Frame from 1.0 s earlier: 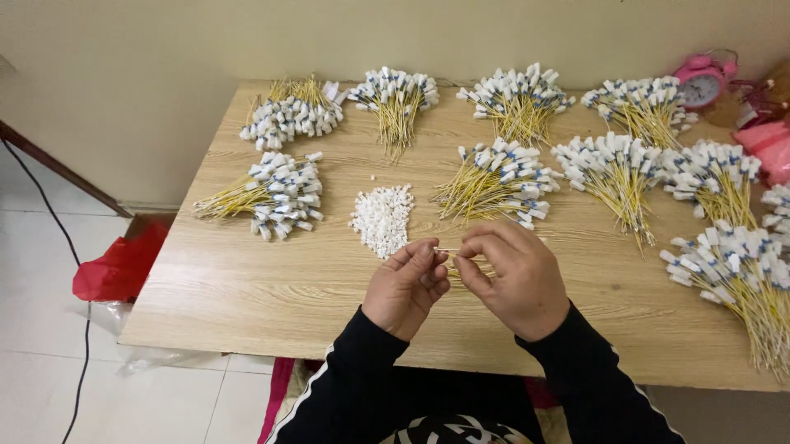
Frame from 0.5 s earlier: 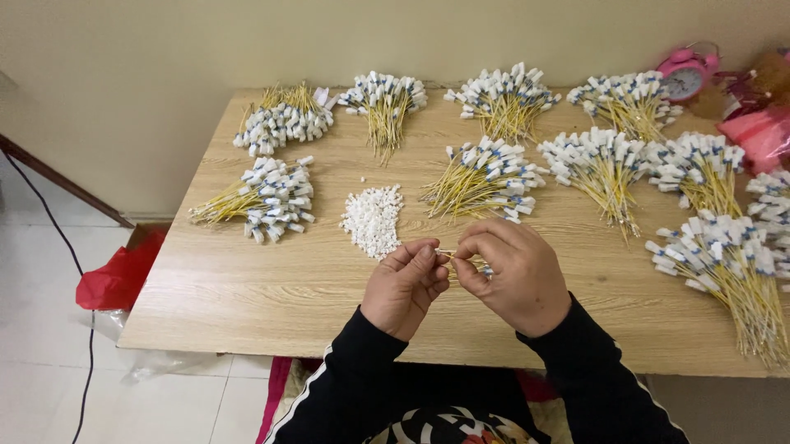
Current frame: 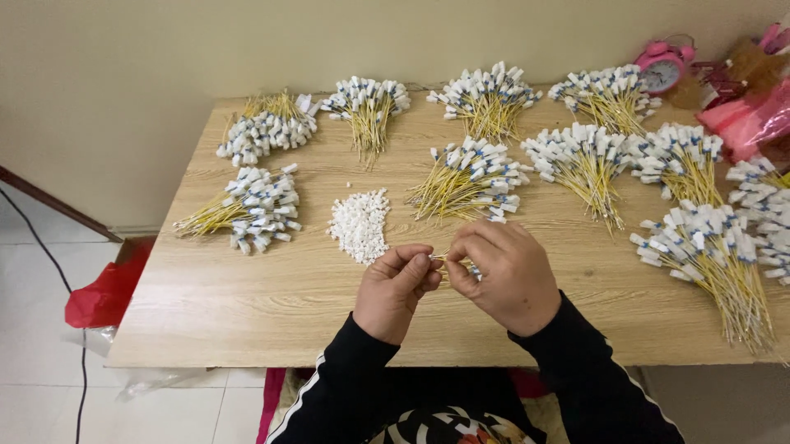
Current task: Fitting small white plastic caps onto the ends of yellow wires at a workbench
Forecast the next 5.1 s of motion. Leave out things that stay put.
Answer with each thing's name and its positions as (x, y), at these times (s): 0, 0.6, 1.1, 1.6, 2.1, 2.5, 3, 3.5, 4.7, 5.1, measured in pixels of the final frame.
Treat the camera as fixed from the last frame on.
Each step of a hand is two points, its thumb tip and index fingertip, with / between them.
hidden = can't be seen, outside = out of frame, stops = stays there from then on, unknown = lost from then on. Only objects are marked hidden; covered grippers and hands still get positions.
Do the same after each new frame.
yellow wire with white connector: (457, 263) (446, 242) (442, 252) (448, 246) hidden hidden hidden hidden hidden hidden
yellow wire with white connector: hidden hidden hidden hidden (469, 231) (470, 232) (472, 236) (503, 188) (446, 236) (449, 226)
small bunch of capped yellow wires: hidden hidden (458, 270) (463, 272) (457, 274) (459, 277) (453, 286) (456, 285) (446, 293) (446, 293)
left hand: (423, 256)/(429, 248) (430, 264)/(433, 259) (410, 277)/(412, 273) (449, 298)/(440, 260) (443, 295)/(441, 255) (444, 304)/(444, 268) (434, 293)/(440, 286) (443, 292)/(444, 269) (428, 250)/(431, 249) (427, 248)/(425, 243)
right hand: (453, 254)/(457, 261) (438, 259)/(443, 265) (498, 225)/(502, 222) (504, 219)/(508, 210) (516, 209)/(519, 199) (482, 257)/(494, 251) (485, 265)/(486, 245) (518, 204)/(518, 192) (436, 238)/(432, 236) (443, 230)/(440, 233)

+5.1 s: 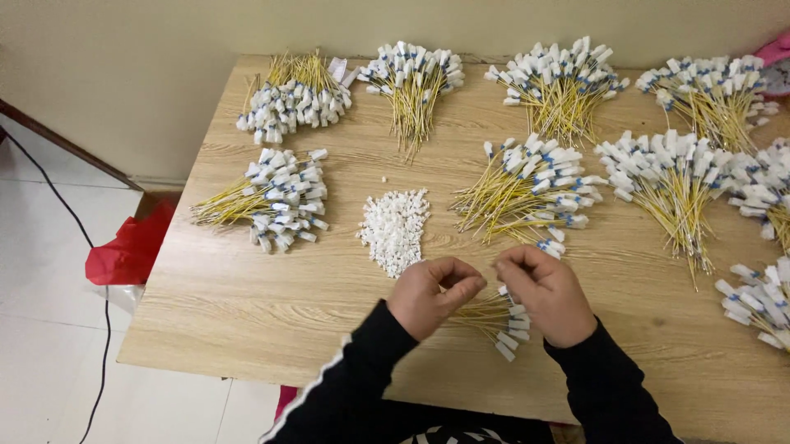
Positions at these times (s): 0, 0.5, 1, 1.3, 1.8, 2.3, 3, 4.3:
yellow wire with white connector: (513, 268) (513, 238) (525, 249) (524, 280) (532, 294) (532, 297) (523, 292) (520, 294)
small white plastic cap: (384, 179) (411, 206) (446, 239) (472, 264) (481, 278) (483, 281) (476, 273) hidden
left hand: (480, 285)/(476, 274) (388, 181)/(380, 175) (424, 196)/(418, 186) (470, 268)/(468, 253) (479, 283)/(484, 269) (480, 284)/(482, 272) (471, 276)/(478, 264) (480, 288)/(481, 279)
right hand: (501, 264)/(495, 266) (496, 243)/(494, 242) (502, 251)/(502, 245) (499, 274)/(505, 269) (509, 283)/(509, 288) (510, 285)/(510, 292) (503, 291)/(500, 288) (500, 284)/(503, 291)

